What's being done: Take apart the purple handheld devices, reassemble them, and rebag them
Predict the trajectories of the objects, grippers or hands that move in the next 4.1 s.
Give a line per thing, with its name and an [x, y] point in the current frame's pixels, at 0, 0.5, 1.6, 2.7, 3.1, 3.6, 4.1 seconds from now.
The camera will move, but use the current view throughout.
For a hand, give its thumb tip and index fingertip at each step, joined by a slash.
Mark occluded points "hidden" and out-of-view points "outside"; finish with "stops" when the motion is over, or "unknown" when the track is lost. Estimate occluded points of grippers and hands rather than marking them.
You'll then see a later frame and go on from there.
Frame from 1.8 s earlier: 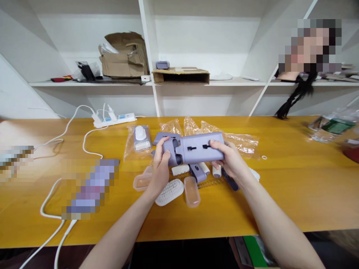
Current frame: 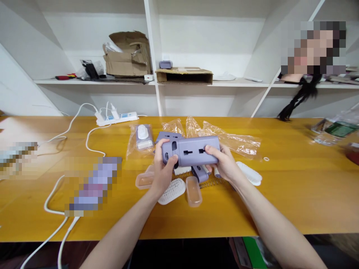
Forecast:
purple device body with two slots: [199, 151] [199, 150] [203, 149] [226, 135] [221, 146] [220, 151] [222, 151]
purple end cap: [169, 152] [171, 152] [173, 152] [172, 151] [172, 151] [177, 154] [181, 162]
metal coil spring: hidden hidden hidden hidden [175, 149] [192, 153] [196, 152]
right hand: [205, 145]/[207, 149] [207, 146]/[207, 149] [210, 148]/[212, 145] [231, 129]/[232, 133] [225, 139]/[229, 139] [222, 147]/[227, 146] [185, 169]/[184, 154]

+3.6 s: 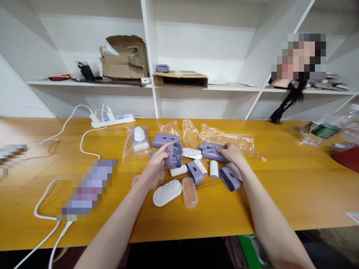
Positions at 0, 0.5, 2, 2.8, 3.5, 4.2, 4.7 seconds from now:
purple device body with two slots: [215, 152] [215, 152] [215, 152] [215, 152] [215, 152] [214, 151] [221, 137]
purple end cap: [173, 155] [177, 163] [177, 165] [176, 163] [173, 159] [171, 154] [163, 154]
metal coil spring: [188, 154] [192, 153] [189, 155] [195, 159] [185, 144] [180, 146] [172, 143]
left hand: [170, 154]/[175, 143] [177, 156]/[185, 152] [176, 157]/[183, 155] [176, 154]/[184, 149] [172, 152]/[181, 151] [166, 150]/[170, 144] [159, 148]/[167, 143]
right hand: [217, 148]/[222, 147] [181, 170]/[180, 155] [179, 168]/[175, 163] [177, 162]/[177, 156] [205, 145]/[202, 137] [221, 160]/[217, 141] [223, 145]/[228, 124]

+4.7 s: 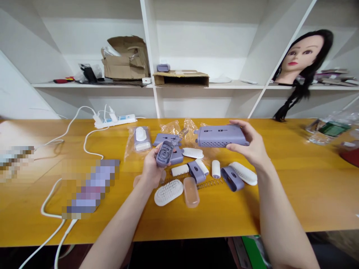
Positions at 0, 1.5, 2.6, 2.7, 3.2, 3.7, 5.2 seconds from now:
purple device body with two slots: [222, 136] [191, 154] [189, 155] [189, 156] [187, 152] [188, 151] [191, 154]
right hand: [224, 144]/[229, 123] [203, 168]/[199, 144] [202, 170]/[196, 148] [200, 170]/[195, 149] [195, 166]/[202, 129] [196, 164]/[200, 135] [196, 156]/[199, 142]

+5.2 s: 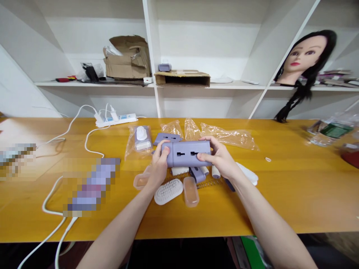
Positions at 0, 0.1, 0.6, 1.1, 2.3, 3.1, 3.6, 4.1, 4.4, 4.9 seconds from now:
purple device body with two slots: [191, 153] [191, 153] [199, 148] [217, 137] [196, 150] [199, 150] stops
purple end cap: [167, 154] [167, 154] [167, 153] [160, 145] [167, 156] [169, 158] [169, 152] [169, 153] [169, 152] [166, 151]
left hand: [167, 147]/[170, 144] [166, 147]/[170, 144] [165, 147]/[170, 141] [153, 139]/[163, 138] [163, 142]/[175, 146] [162, 141]/[176, 145] [184, 163]/[176, 144] [181, 158]/[173, 151] [182, 158]/[173, 141] [180, 159]/[169, 142]
right hand: [197, 155]/[200, 141] [197, 155]/[201, 141] [205, 148]/[209, 136] [221, 138]/[229, 124] [203, 159]/[206, 138] [205, 155]/[207, 132] [208, 149]/[210, 130] [205, 151]/[208, 131] [205, 150]/[208, 130] [207, 151]/[213, 129]

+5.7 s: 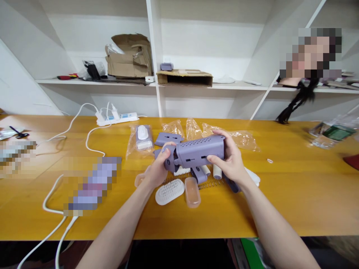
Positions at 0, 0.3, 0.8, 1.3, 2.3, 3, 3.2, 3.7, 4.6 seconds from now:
purple device body with two slots: [200, 152] [201, 151] [201, 151] [199, 152] [192, 155] [190, 157] [191, 155] [196, 151] [192, 160]
left hand: [169, 147]/[174, 146] [175, 156]/[172, 144] [174, 158]/[168, 138] unknown
right hand: [208, 155]/[213, 132] [208, 153]/[213, 132] [207, 151]/[213, 132] [205, 153]/[210, 133] [198, 154]/[203, 136] [194, 157]/[200, 138] [197, 156]/[202, 136] [199, 165]/[203, 133] [193, 175]/[191, 145]

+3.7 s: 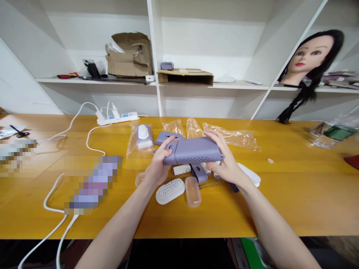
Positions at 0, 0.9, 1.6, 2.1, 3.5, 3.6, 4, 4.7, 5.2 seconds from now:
purple device body with two slots: [197, 151] [193, 160] [192, 161] [191, 162] [204, 150] stops
purple end cap: [170, 153] [172, 159] [169, 161] [169, 161] [177, 155] [178, 154] [179, 153] [177, 153] [179, 156]
left hand: [172, 149]/[174, 137] [165, 146]/[175, 142] [165, 142]/[176, 139] [164, 141]/[177, 144] [177, 155]/[173, 135] [178, 155]/[174, 135] [184, 159]/[178, 139] [178, 154]/[177, 139] [181, 157]/[178, 144]
right hand: [201, 165]/[204, 132] [194, 174]/[193, 144] [193, 175]/[193, 148] [191, 175]/[190, 149] [209, 148]/[212, 131] [211, 148]/[214, 130] [213, 147]/[216, 129] [211, 147]/[215, 131] [212, 147]/[213, 132]

